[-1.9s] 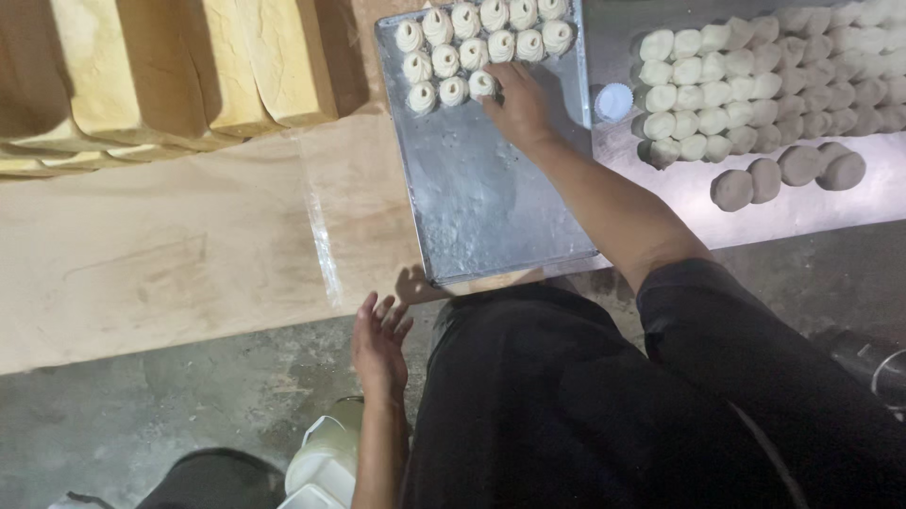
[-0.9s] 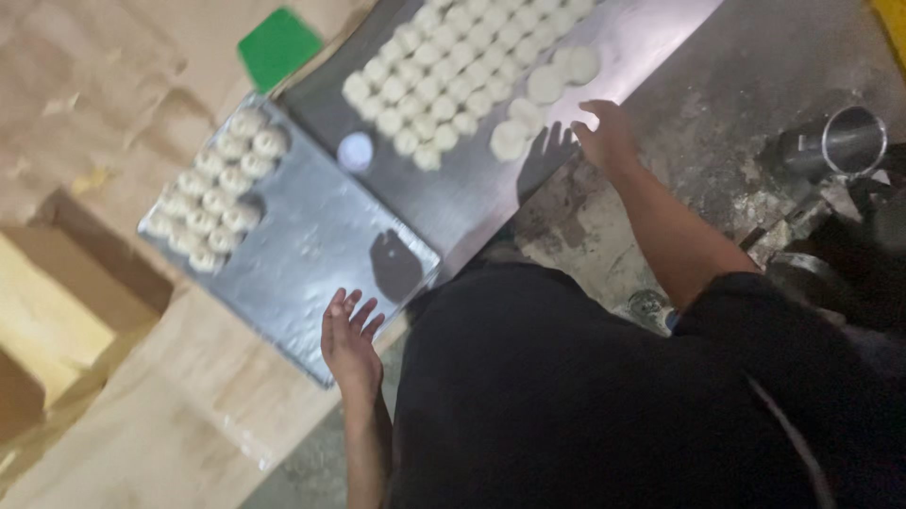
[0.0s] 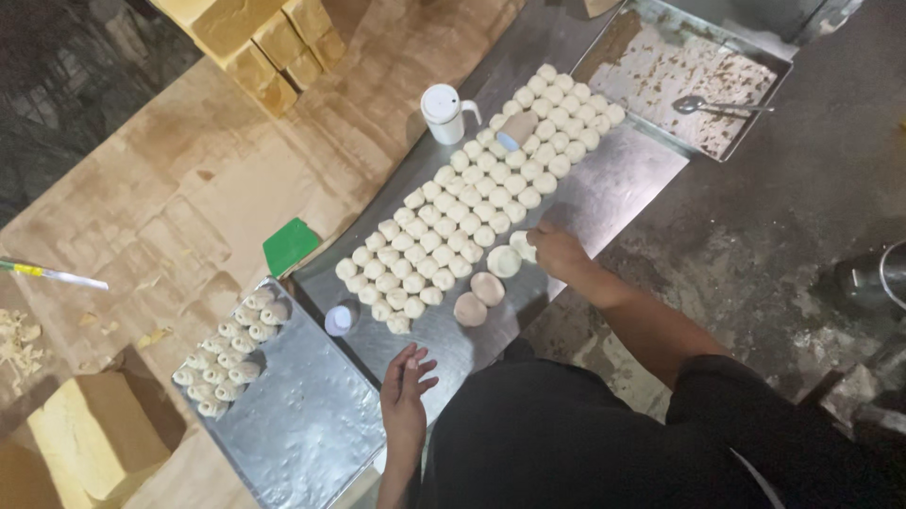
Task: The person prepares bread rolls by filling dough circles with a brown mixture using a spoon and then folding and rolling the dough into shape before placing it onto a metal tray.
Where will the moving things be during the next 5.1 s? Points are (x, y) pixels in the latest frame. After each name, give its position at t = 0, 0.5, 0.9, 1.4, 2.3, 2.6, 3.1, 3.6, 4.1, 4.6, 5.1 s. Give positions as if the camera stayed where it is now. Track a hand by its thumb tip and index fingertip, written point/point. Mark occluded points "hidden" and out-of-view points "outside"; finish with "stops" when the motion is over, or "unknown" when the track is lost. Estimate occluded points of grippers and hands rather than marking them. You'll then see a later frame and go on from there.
dough piece for a filled bun: (528, 246) (536, 268) (587, 210) (589, 191) (598, 188) (598, 177) (594, 213) (582, 222) (582, 239) (599, 202) (582, 217)
metal spoon: (719, 106) (719, 106) (719, 106) (719, 106) (719, 106) (719, 106) (719, 106) (719, 106) (716, 116) (714, 126) (683, 114)
left hand: (409, 362)/(413, 347) (395, 370)/(402, 355) (391, 366)/(393, 352) (469, 320)/(458, 310) (478, 282)/(461, 271) (486, 266)/(474, 253) (413, 346)/(414, 329) (400, 371)/(404, 353) (551, 250)/(569, 242) (575, 230)/(565, 217) (566, 239)/(551, 238)
right hand: (542, 252)/(532, 241) (553, 258)/(554, 242) (598, 209)/(603, 194) (547, 211)/(551, 165) (554, 212)/(559, 167) (545, 204)/(549, 158) (586, 217)/(579, 202) (584, 230)/(580, 220) (582, 242)/(571, 228) (735, 136)/(732, 115) (700, 117)/(690, 107)

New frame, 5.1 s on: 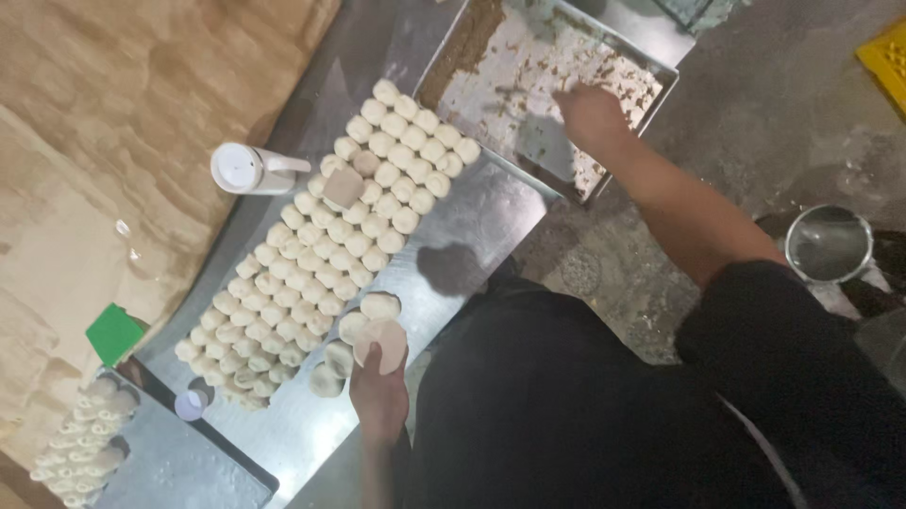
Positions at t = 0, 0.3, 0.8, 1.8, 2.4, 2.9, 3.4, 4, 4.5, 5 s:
dough piece for a filled bun: (381, 345) (374, 350) (362, 352) (366, 318) (390, 253) (357, 265) (371, 275) (355, 267) (366, 267) (357, 294)
metal spoon: (555, 102) (525, 50) (508, 45) (467, 94) (450, 147) (431, 168) (390, 241) (388, 246) (442, 176) (555, 105)
left hand: (384, 349)/(377, 336) (357, 352)/(364, 335) (344, 355)/(348, 339) (356, 325)/(356, 308) (363, 260)/(373, 248) (342, 265)/(349, 252) (338, 294)/(340, 262) (369, 252)/(344, 252) (369, 258)/(352, 252) (360, 295)/(347, 273)
right hand: (569, 113)/(558, 99) (529, 73)/(512, 52) (518, 63)/(510, 51) (501, 98)/(485, 90) (479, 154)/(457, 135) (458, 172)/(433, 159) (419, 231)/(391, 232) (426, 242)/(387, 239) (480, 179)/(455, 171) (572, 120)/(563, 102)

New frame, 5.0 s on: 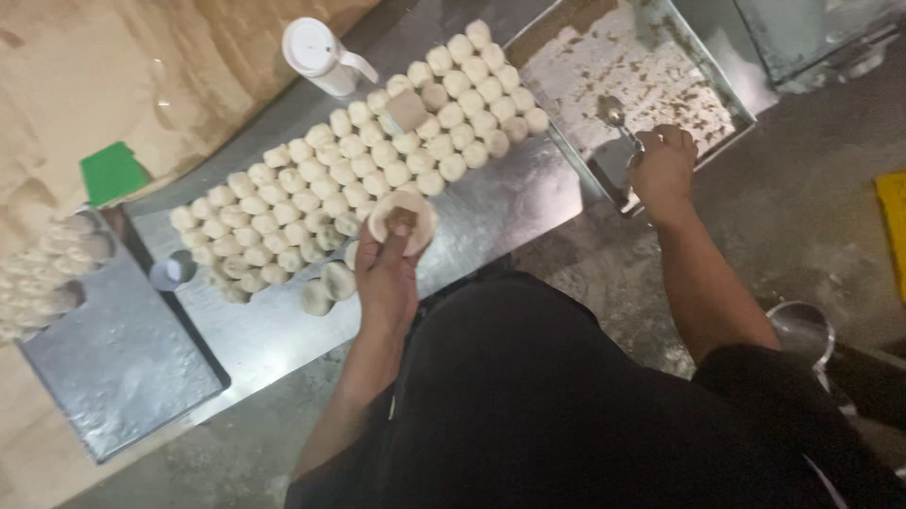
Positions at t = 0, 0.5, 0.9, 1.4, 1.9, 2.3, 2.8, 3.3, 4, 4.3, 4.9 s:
dough piece for a filled bun: (402, 223) (354, 308) (249, 380) (195, 453) (178, 462) (179, 448) (180, 451) (217, 427) (225, 410) (252, 399) (224, 392)
metal spoon: (630, 136) (572, 174) stops
left hand: (406, 225)/(399, 200) (347, 317)/(355, 274) (249, 383)/(260, 347) (199, 459)/(198, 429) (177, 455)/(158, 445) (200, 428)/(133, 403) (180, 432)/(105, 415) (205, 418)/(204, 404) (224, 400)/(216, 390) (245, 393)/(249, 379) (228, 396)/(216, 375)
right hand: (640, 156)/(640, 136) (395, 324)/(376, 287) (286, 395)/(264, 375) (228, 461)/(196, 436) (199, 469)/(165, 452) (190, 466)/(172, 457) (210, 451)/(181, 445) (239, 441)/(226, 431) (241, 429)/(216, 413) (267, 407)/(259, 401) (247, 410)/(227, 392)

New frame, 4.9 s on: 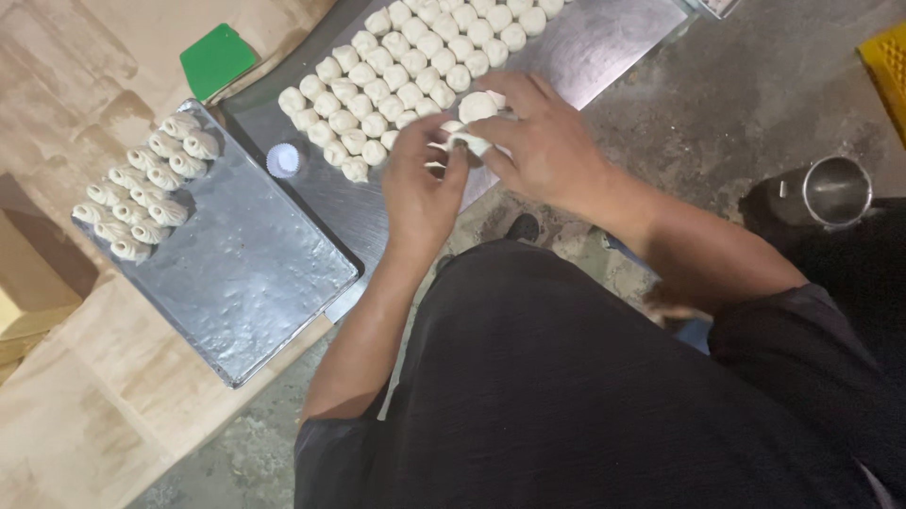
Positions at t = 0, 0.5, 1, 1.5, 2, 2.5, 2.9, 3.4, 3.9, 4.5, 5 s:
dough piece for a filled bun: (462, 141) (460, 157) (424, 145) (430, 168) (403, 155) (406, 166) (393, 157) (396, 185) (402, 190) (412, 188) (411, 185)
left hand: (461, 153)/(448, 127) (452, 164)/(434, 121) (409, 144)/(400, 124) (401, 144)/(408, 153) (382, 134)/(375, 131) (388, 144)/(382, 139) (403, 138)/(378, 131) (414, 172)/(382, 156) (416, 184)/(391, 158) (409, 234)/(388, 156) (414, 248)/(377, 146)
right hand: (491, 154)/(474, 129) (482, 164)/(466, 147) (447, 150)/(443, 139) (443, 170)/(448, 161) (431, 154)/(424, 132) (433, 161)/(426, 136) (431, 153)/(418, 126) (432, 181)/(423, 157) (445, 180)/(450, 174) (446, 182)/(451, 175) (433, 175)/(424, 162)

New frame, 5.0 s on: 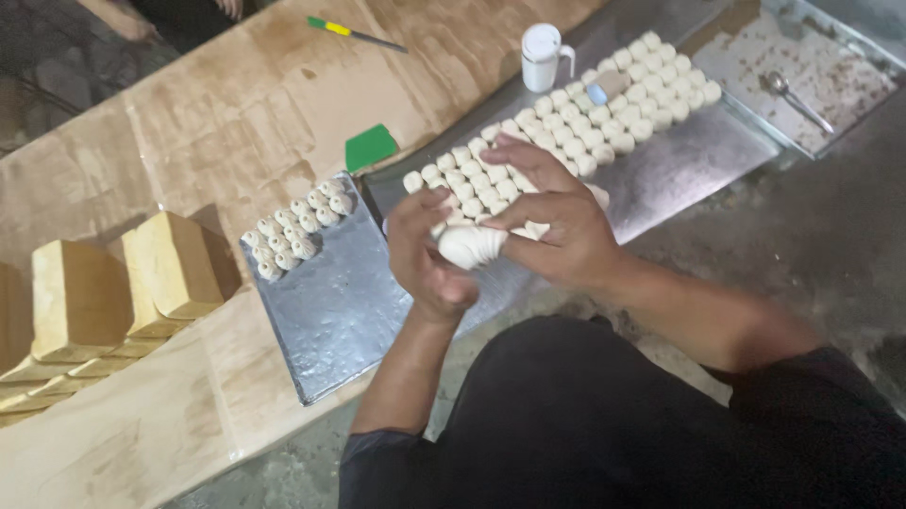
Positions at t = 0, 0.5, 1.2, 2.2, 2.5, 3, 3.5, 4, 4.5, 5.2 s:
dough piece for a filled bun: (471, 246) (555, 228) (629, 210) (374, 219) (371, 225) (424, 256) (439, 219) (456, 229) (445, 314) (291, 470)
small pale blue cup: (389, 226) (389, 226) (389, 226) (389, 226) (389, 226) (444, 256) (437, 233) (398, 266) stops
left hand: (457, 278)/(456, 217) (585, 256)/(523, 198) (591, 231)/(588, 219) (334, 388)/(336, 374) (349, 330)/(359, 318) (396, 237)/(421, 231) (397, 243)/(414, 231) (430, 230)/(443, 235) (418, 295)/(440, 289) (310, 412)/(338, 402)
right hand: (491, 247)/(485, 234) (546, 230)/(543, 210) (615, 222)/(601, 212) (392, 213)/(388, 210) (401, 218)/(397, 210) (449, 251)/(439, 240) (466, 218)/(462, 214) (469, 238)/(453, 221) (447, 303)/(430, 302) (324, 449)/(309, 450)

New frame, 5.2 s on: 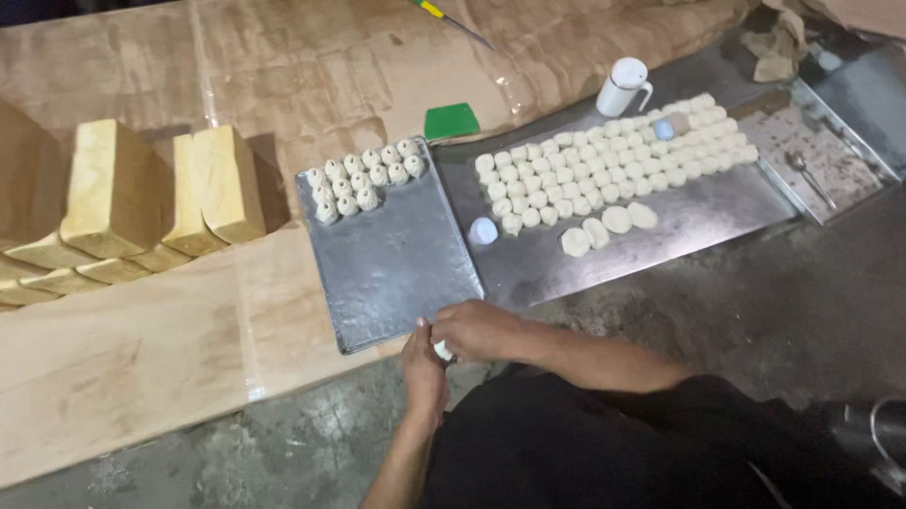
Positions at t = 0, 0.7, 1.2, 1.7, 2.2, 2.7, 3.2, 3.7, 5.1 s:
pleated dough bun: (367, 198) (367, 198) (367, 198) (367, 198) (367, 198) (377, 147) (364, 181) (394, 140) (394, 140)
dough piece for a filled bun: (444, 348) (436, 208) (404, 183) (411, 153) stops
flat dough circle: (643, 215) (643, 215) (643, 215) (643, 215) (643, 215) (643, 215) (643, 215) (646, 180) (792, 212)
left hand: (421, 314)/(443, 313) (384, 295)/(383, 287) (354, 450)/(348, 447) (352, 371)/(348, 360) (451, 234)/(439, 223) (395, 142)/(387, 142) (376, 177)/(372, 184) (435, 205)/(422, 207) (777, 217)/(765, 203)
right hand: (451, 344)/(433, 343) (437, 222)/(436, 202) (403, 197)/(406, 178) (495, 287)/(492, 270) (680, 391)/(693, 392) (712, 349)/(697, 333) (684, 335)/(696, 338) (653, 178)/(659, 167) (813, 225)/(828, 200)

